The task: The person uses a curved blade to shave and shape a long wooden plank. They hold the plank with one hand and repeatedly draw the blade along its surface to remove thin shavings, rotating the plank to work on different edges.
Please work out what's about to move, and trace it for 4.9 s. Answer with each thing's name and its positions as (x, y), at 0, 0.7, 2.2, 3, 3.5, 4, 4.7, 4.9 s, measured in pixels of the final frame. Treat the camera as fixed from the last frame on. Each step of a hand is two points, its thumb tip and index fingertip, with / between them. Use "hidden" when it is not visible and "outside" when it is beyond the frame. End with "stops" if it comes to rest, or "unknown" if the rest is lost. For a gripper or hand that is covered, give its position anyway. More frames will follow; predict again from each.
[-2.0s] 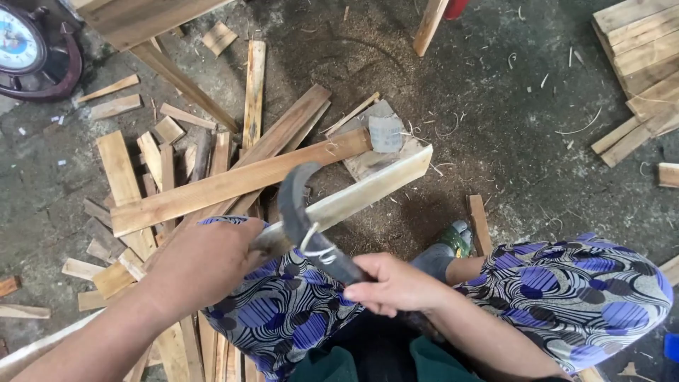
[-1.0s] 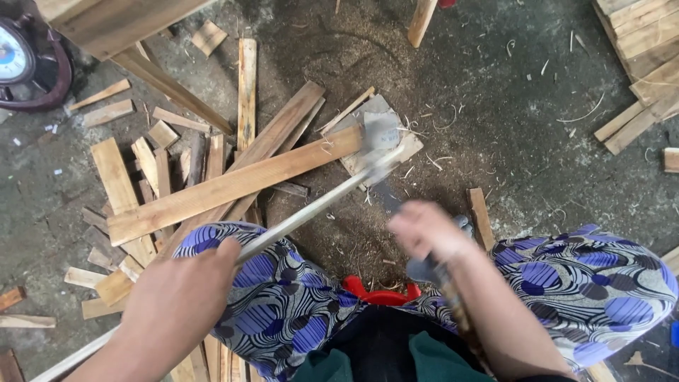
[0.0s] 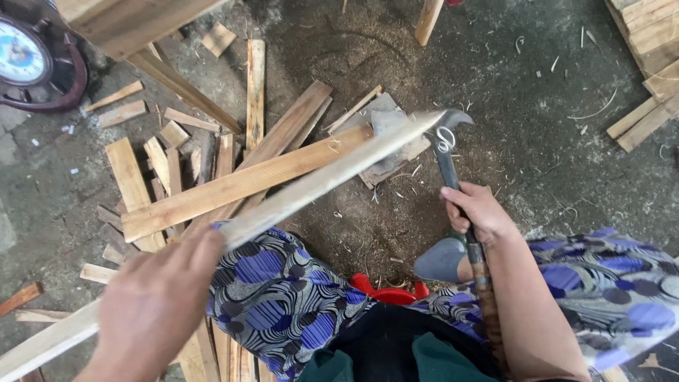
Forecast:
long pale wooden plank: (233, 231) (201, 115) (266, 170) (261, 179) (245, 167) (233, 175) (226, 183) (222, 180)
curved blade with wooden handle: (467, 223) (457, 226) (362, 217) (361, 204) (398, 210) (367, 220) (371, 228) (349, 236)
left hand: (190, 292)/(223, 238) (227, 109)/(243, 123) (290, 182)/(271, 132) (291, 183)/(268, 145) (281, 162)/(227, 134) (255, 176)/(207, 162) (250, 184)/(201, 168) (247, 181)/(196, 165)
right hand: (441, 192)/(446, 200) (424, 199)/(445, 154) (325, 162)/(310, 133) (318, 172)/(312, 132) (362, 154)/(368, 119) (325, 179)/(343, 148) (321, 184)/(342, 155) (308, 204)/(331, 167)

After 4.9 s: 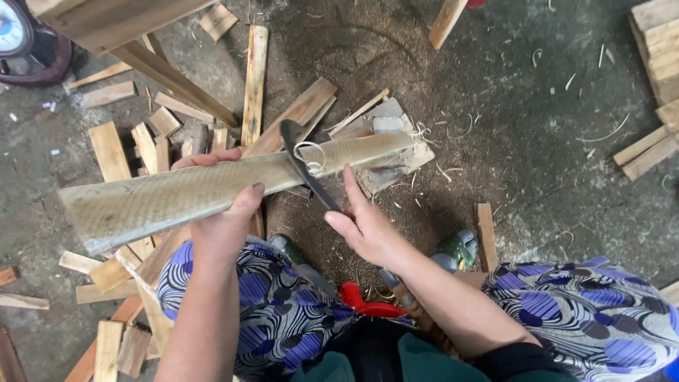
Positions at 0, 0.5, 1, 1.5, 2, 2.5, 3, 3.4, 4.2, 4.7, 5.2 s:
long pale wooden plank: (239, 181) (237, 182) (239, 181) (232, 179) (230, 177) (226, 176) (222, 170) (214, 142) (221, 144) (212, 143) (201, 144)
curved blade with wooden handle: (363, 246) (356, 255) (386, 239) (395, 235) (404, 232) (399, 237) (410, 229) (381, 236) (388, 236) (407, 230) (408, 238)
left hand: (265, 184)/(212, 163) (269, 183)/(215, 159) (266, 184)/(214, 159) (258, 183)/(207, 158) (259, 186)/(207, 160) (247, 183)/(198, 157) (239, 175)/(198, 153) (228, 144)/(189, 125) (239, 142)/(191, 115) (232, 149)/(195, 126) (222, 147)/(183, 125)
right hand: (325, 210)/(348, 172) (346, 191)/(364, 161) (351, 188)/(371, 156) (351, 182)/(369, 155) (367, 175)/(382, 156) (355, 176)/(374, 157) (377, 168)/(384, 157) (341, 188)/(358, 148) (342, 187)/(354, 156) (374, 168)/(394, 150) (372, 169)/(377, 160)

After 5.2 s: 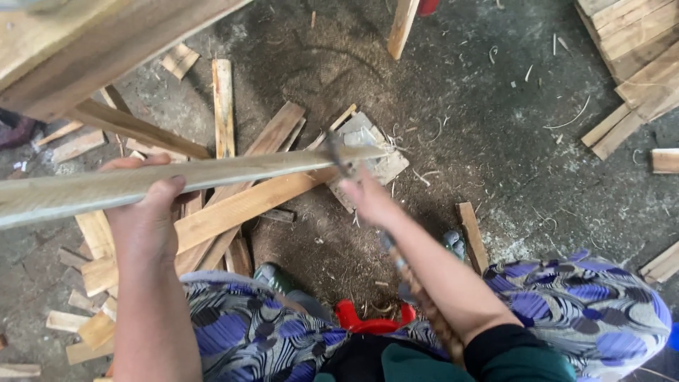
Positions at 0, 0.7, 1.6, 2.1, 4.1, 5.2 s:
long pale wooden plank: (157, 180) (174, 190) (162, 176) (158, 190) (160, 215) (126, 239)
curved blade with wooden handle: (386, 240) (393, 234) (401, 230) (397, 225) (456, 222) (374, 252)
left hand: (180, 180)/(135, 164) (198, 195)/(151, 169) (185, 177)/(136, 161) (38, 206)/(68, 193) outside (153, 208)/(120, 197)
right hand: (340, 177)/(346, 168) (352, 179)/(373, 157) (361, 173)/(371, 160) (348, 165)/(379, 134) (441, 141)/(434, 163) (328, 222)/(329, 220)

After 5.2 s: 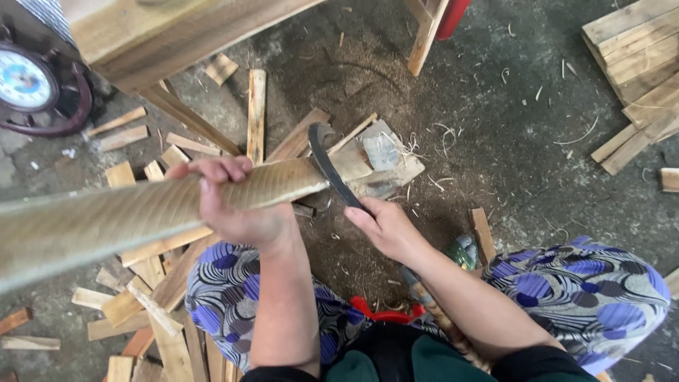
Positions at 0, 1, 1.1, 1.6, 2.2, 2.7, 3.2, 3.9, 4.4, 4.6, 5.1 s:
long pale wooden plank: (180, 204) (163, 219) (161, 223) (180, 217) (184, 220) (183, 223) (187, 223) (189, 208) (192, 211) (191, 216) (184, 216)
curved blade with wooden handle: (390, 246) (426, 239) (431, 237) (390, 244) (384, 242) (417, 239) (379, 248) (378, 246) (386, 245) (400, 242) (393, 248)
left hand: (204, 179)/(180, 167) (182, 192)/(153, 178) (187, 195)/(154, 181) (221, 189)/(186, 169) (242, 186)/(206, 172) (245, 185)/(208, 172) (249, 182)/(216, 170) (230, 179)/(210, 165) (242, 178)/(219, 163) (246, 182)/(220, 170) (214, 190)/(190, 172)
right hand: (349, 215)/(349, 216) (381, 180)/(382, 187) (389, 177)/(393, 168) (347, 208)/(345, 171) (354, 213)/(343, 180) (378, 191)/(368, 158) (352, 223)/(343, 180) (352, 225)/(341, 184) (355, 226)/(347, 187) (369, 213)/(363, 174) (368, 212)/(363, 172)

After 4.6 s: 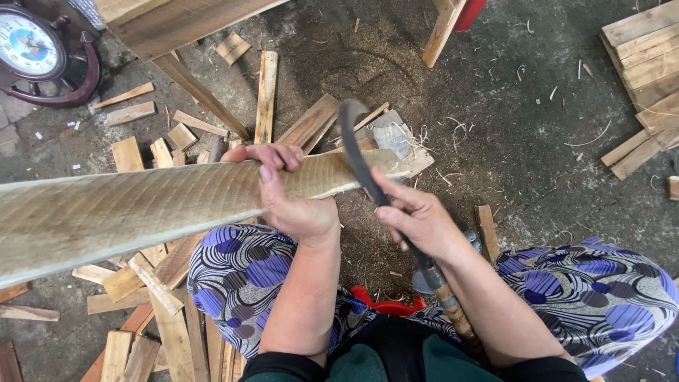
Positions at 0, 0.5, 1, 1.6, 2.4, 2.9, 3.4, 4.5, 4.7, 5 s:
long pale wooden plank: (202, 197) (195, 197) (196, 193) (209, 179) (195, 179) (191, 188) (199, 207) stops
curved blade with wooden handle: (408, 239) (402, 244) (400, 244) (395, 244) (386, 249) (388, 247) (398, 243) (395, 253) (395, 247) (394, 240)
left hand: (260, 167)/(234, 152) (227, 172)/(203, 152) (207, 171)/(191, 149) (189, 165)/(182, 146) (173, 161)/(160, 153) (166, 175)/(152, 159) (177, 198)/(150, 177) (160, 201)/(129, 183) (156, 191)/(136, 176) (153, 194)/(135, 176)
right hand: (379, 208)/(375, 168) (379, 207)/(376, 166) (371, 211)/(390, 164) (364, 218)/(396, 177) (361, 232)/(389, 173) (362, 229)/(397, 168) (369, 220)/(392, 165) (374, 243)/(390, 168) (366, 230)/(397, 164) (366, 220)/(381, 169)

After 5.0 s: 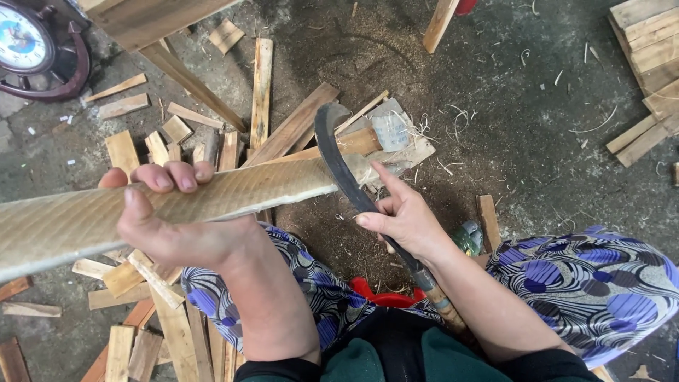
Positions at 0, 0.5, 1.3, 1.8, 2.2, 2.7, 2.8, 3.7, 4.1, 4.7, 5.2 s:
long pale wooden plank: (178, 205) (193, 211) (182, 204) (179, 208) (164, 202) (168, 214) (171, 225) (195, 152) (204, 151) (204, 142) (195, 144)
curved blade with wooden handle: (388, 236) (392, 235) (387, 250) (387, 247) (400, 241) (381, 255) (416, 239) (449, 237) (413, 244) (409, 243) (399, 246)
left hand: (132, 196)/(112, 178) (152, 203)/(120, 184) (174, 190)/(116, 156) (162, 211)/(117, 156) (129, 187)/(95, 167) (142, 204)/(91, 195) (118, 225)/(75, 210) (195, 144)/(177, 117) (221, 138)/(216, 115) (220, 135)/(223, 112) (210, 136)/(217, 115)
right hand: (359, 217)/(375, 162) (362, 209)/(374, 160) (349, 232)/(345, 187) (349, 227)/(345, 183) (365, 225)/(360, 215) (351, 237)/(359, 232) (372, 208)/(368, 198) (404, 189)/(409, 187) (382, 203)/(403, 160) (377, 212)/(385, 167) (363, 220)/(363, 191)

